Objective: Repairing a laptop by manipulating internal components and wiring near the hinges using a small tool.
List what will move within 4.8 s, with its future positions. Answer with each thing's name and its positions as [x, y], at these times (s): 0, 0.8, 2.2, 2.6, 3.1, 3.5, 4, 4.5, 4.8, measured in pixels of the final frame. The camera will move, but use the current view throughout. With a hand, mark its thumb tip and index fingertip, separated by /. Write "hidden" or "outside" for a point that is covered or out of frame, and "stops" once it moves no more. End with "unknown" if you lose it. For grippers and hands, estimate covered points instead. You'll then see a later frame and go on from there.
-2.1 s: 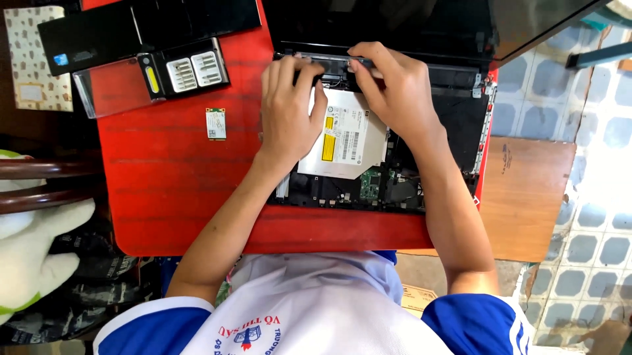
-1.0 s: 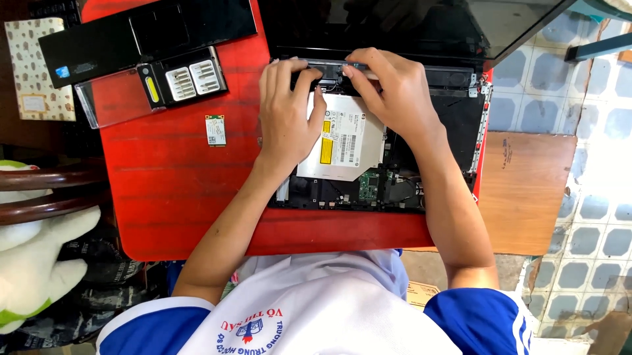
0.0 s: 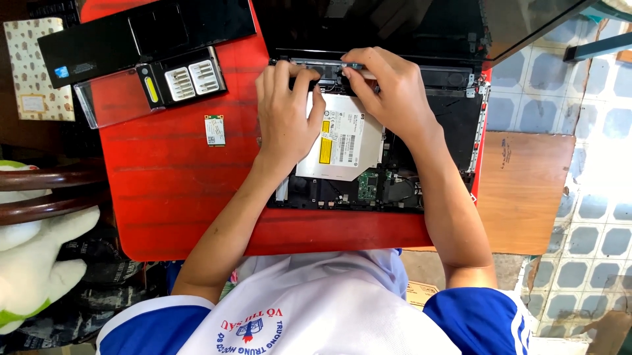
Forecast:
white precision screwdriver: [357, 67] [360, 68] hidden hidden hidden hidden [504, 68] [502, 64] [497, 66]
black partly disassembled laptop: [378, 108] [378, 108] [378, 108] [378, 108] [370, 120] [370, 118] [373, 112] stops
left hand: [317, 84]/[313, 76] [317, 84]/[314, 75] [317, 91]/[317, 81] [328, 93]/[330, 80] [419, 116]/[423, 78] [411, 122]/[416, 83] [415, 122]/[419, 80] [414, 122]/[417, 80] [411, 122]/[413, 81]
right hand: [348, 67]/[347, 60] [350, 67]/[345, 55] [361, 71]/[364, 68] [538, 45]/[554, 82] unknown

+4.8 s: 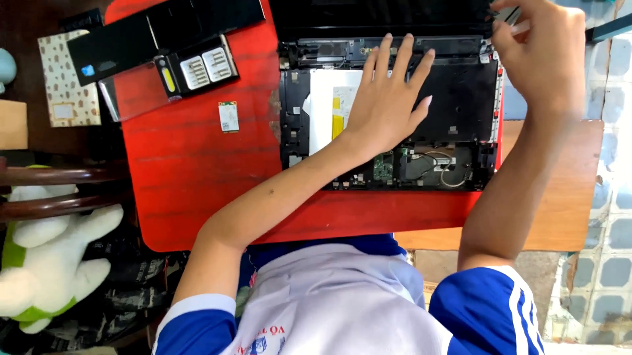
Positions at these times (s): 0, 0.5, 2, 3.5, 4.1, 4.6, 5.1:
white precision screwdriver: [519, 28] [508, 37] [520, 31] [520, 30] [513, 31] [528, 31] [527, 33]
right hand: [503, 30]/[492, 14] [502, 29]/[494, 5] [500, 27]/[497, 18] [506, 23]/[500, 6] [504, 39]/[498, 4] [512, 30]/[523, 18] [507, 31]/[509, 12]

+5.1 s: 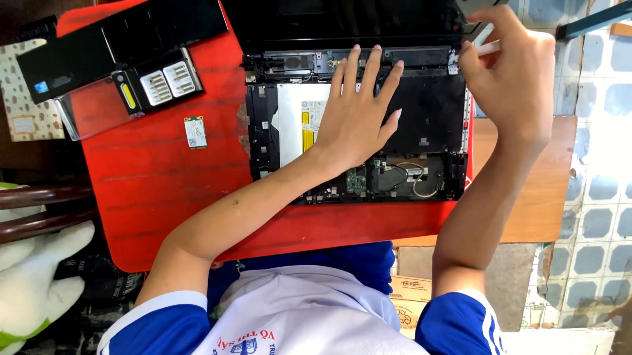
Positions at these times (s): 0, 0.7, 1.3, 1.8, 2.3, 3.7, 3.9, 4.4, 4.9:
white precision screwdriver: [488, 48] [467, 60] [466, 57] [444, 55] [430, 64] [437, 54] [441, 53] [450, 46] [449, 50]
left hand: [401, 108]/[399, 64] [401, 108]/[399, 62] [401, 108]/[400, 63] [401, 109]/[401, 64] [399, 108]/[406, 67] [398, 109]/[402, 69] [399, 110]/[405, 70] [397, 105]/[409, 66] [397, 107]/[412, 67]
right hand: [469, 46]/[470, 26] [459, 56]/[455, 51] [457, 52]/[456, 52] [426, 41]/[427, 44] [412, 57]/[414, 59] [425, 42]/[422, 37] [425, 40]/[423, 37] [436, 35]/[432, 30] [437, 40]/[432, 34]

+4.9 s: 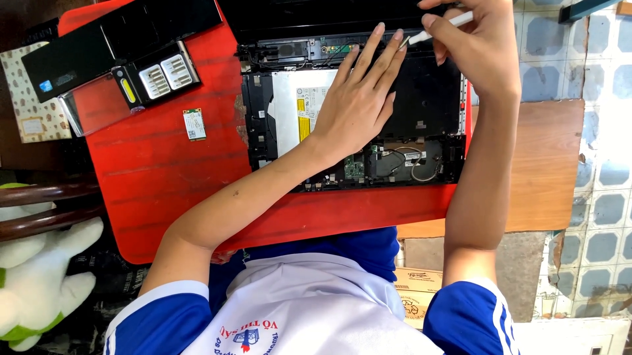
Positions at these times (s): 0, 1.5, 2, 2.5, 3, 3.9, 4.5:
white precision screwdriver: [441, 27] [446, 41] [438, 24] [412, 33] [418, 33] stops
left hand: [392, 89]/[404, 47] [418, 114]/[413, 61] [400, 103]/[394, 68] [399, 97]/[385, 50] [393, 96]/[384, 48] [391, 95]/[382, 44] [335, 95]/[299, 55]
right hand: [428, 17]/[423, 11] [435, 35]/[426, 26] [434, 9]/[430, 13] [409, 21]/[412, 25] [419, 21]/[424, 32] [411, 29]/[421, 40] [418, 32]/[438, 45]

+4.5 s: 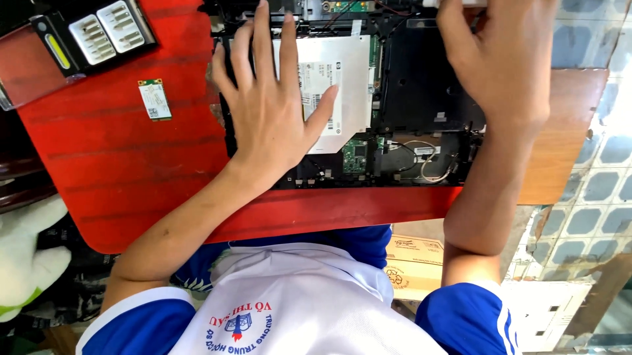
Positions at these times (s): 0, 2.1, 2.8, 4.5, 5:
white precision screwdriver: [460, 3] outside outside hidden hidden
left hand: [337, 79]/[291, 20] [335, 83]/[317, 25] [246, 40]/[242, 31] [302, 45]/[278, 5] [319, 54]/[282, 2]
right hand: outside/[481, 21] outside outside/[449, 1] unknown

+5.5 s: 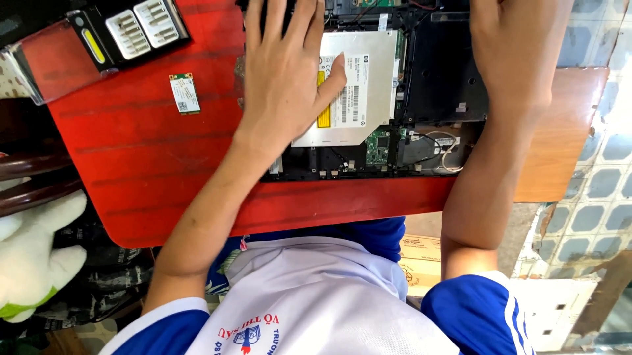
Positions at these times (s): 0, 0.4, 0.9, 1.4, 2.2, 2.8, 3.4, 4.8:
right hand: outside/[519, 11] outside/[510, 7] outside outside/[504, 1] outside outside outside outside

